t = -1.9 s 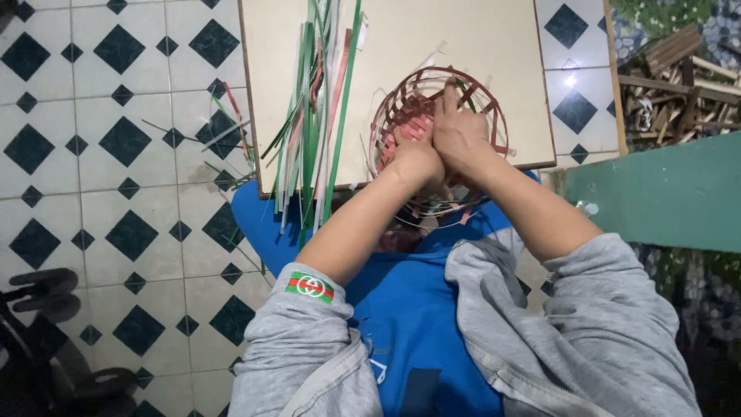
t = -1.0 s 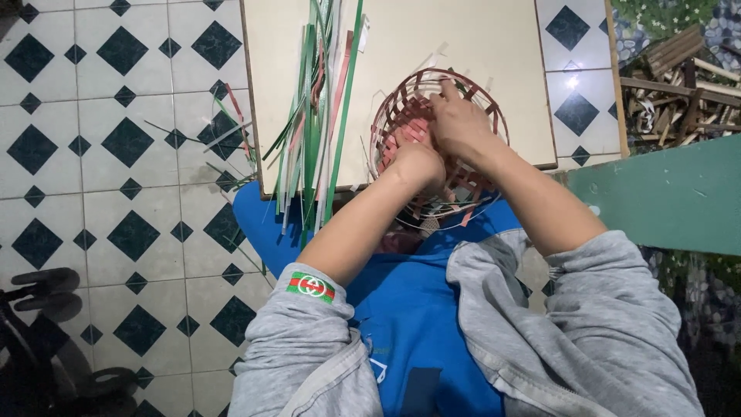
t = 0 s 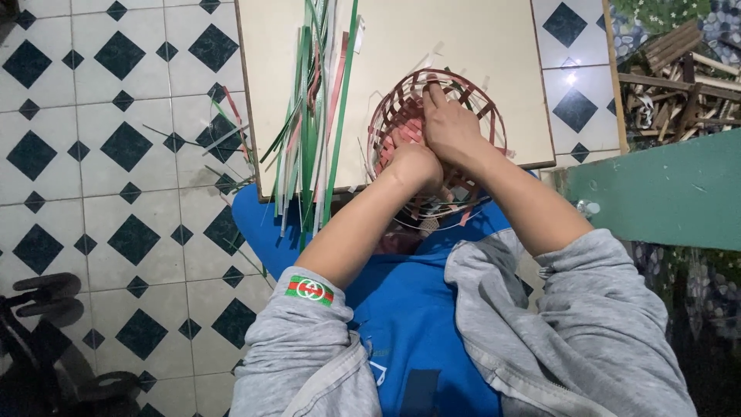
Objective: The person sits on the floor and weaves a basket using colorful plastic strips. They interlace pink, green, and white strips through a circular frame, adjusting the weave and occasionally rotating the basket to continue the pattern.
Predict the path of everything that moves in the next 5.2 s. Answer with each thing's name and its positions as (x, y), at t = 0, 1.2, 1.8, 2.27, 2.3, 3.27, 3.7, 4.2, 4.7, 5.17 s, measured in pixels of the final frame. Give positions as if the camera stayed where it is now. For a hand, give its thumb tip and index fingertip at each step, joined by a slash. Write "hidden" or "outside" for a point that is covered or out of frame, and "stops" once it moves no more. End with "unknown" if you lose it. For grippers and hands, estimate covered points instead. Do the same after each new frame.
pink woven basket: (437, 147) (436, 148) (435, 146) (427, 142) (426, 141) (415, 135) (414, 137) (412, 137) (415, 146) (415, 142)
thin white plastic strip: hidden hidden hidden (493, 157) (490, 162) (483, 132) (483, 132) (481, 132) (491, 158) (488, 177)
left hand: (459, 201)/(427, 165) (457, 201)/(425, 160) (455, 200)/(435, 159) (439, 199)/(441, 145) (434, 197)/(440, 147) (423, 193)/(430, 147) (420, 196)/(430, 144) (422, 197)/(430, 145) (423, 195)/(427, 143) (423, 195)/(410, 170)
right hand: (435, 119)/(428, 94) (428, 125)/(438, 92) (425, 128)/(417, 101) (468, 35)/(462, 30) (464, 37)/(459, 31) (419, 65)/(409, 72) (417, 67)/(408, 74) (404, 68)/(400, 73) (414, 80)/(418, 85) (392, 96)/(394, 95)

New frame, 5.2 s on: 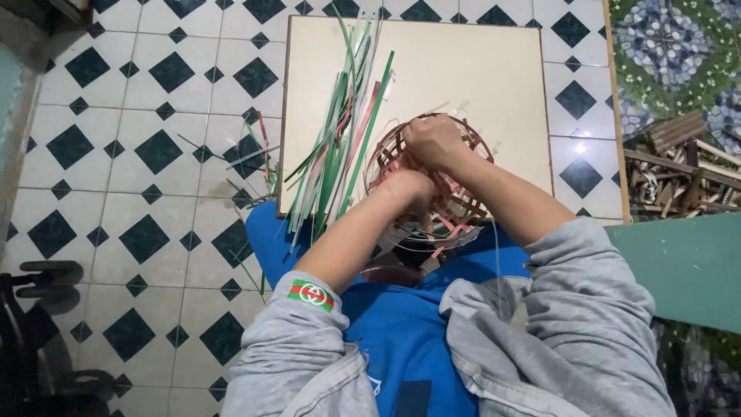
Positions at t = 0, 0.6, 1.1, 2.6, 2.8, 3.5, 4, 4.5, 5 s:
left hand: (432, 231)/(422, 207) (430, 231)/(423, 205) (431, 224)/(431, 201) (431, 230)/(440, 191) (429, 226)/(436, 195) (424, 207)/(430, 195) (427, 212)/(441, 186) (431, 208)/(425, 192) (429, 207)/(434, 192)

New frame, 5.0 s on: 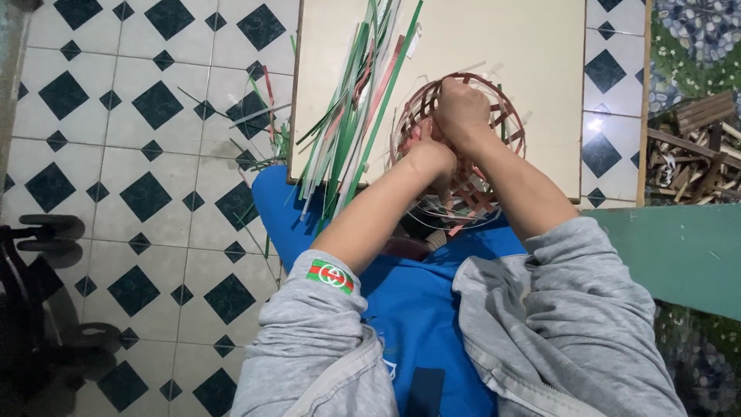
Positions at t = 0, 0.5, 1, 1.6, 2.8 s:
left hand: (448, 183)/(454, 166) (473, 174)/(461, 167) (412, 105)/(426, 97) (412, 110)/(430, 93) (412, 108)/(428, 91)
right hand: (446, 96)/(448, 97) (445, 92)/(455, 100) (451, 91)/(448, 97) (443, 90)/(451, 96) (456, 85)/(457, 83)

